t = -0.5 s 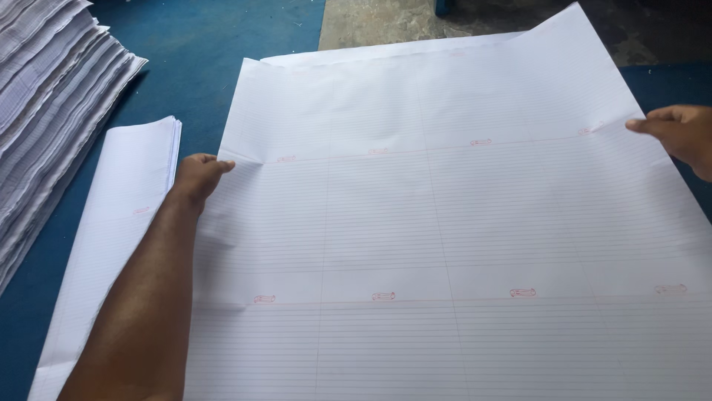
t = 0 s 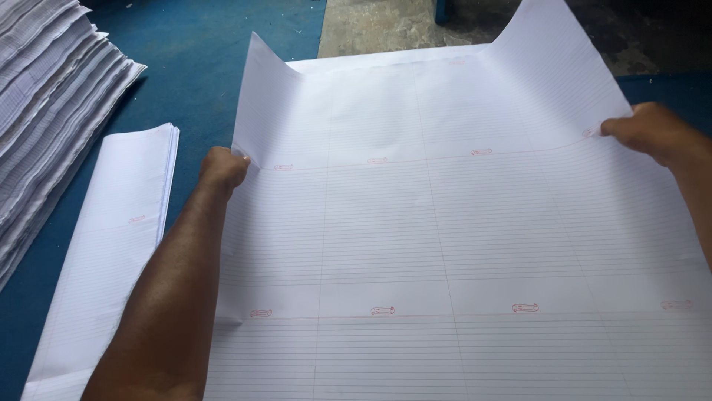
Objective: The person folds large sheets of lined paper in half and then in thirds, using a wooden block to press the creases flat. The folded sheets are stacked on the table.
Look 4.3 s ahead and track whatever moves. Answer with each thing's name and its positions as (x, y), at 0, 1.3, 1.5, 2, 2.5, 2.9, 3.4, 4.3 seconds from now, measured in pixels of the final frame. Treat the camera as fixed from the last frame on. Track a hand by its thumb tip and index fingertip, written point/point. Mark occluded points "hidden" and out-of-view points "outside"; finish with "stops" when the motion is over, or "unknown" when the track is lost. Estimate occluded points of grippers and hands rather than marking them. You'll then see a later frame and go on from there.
large unfolded lined paper sheets: (443, 256) (469, 17) (465, 10) (455, 58) (466, 169) (459, 226) (447, 252) (446, 257)
left hand: (248, 158)/(236, 161) outside outside outside outside (122, 19)/(111, 28) (217, 121)/(213, 128) (234, 156)/(222, 159)
right hand: (600, 130)/(631, 122) outside outside outside outside outside (632, 67)/(647, 73) (641, 146)/(652, 134)

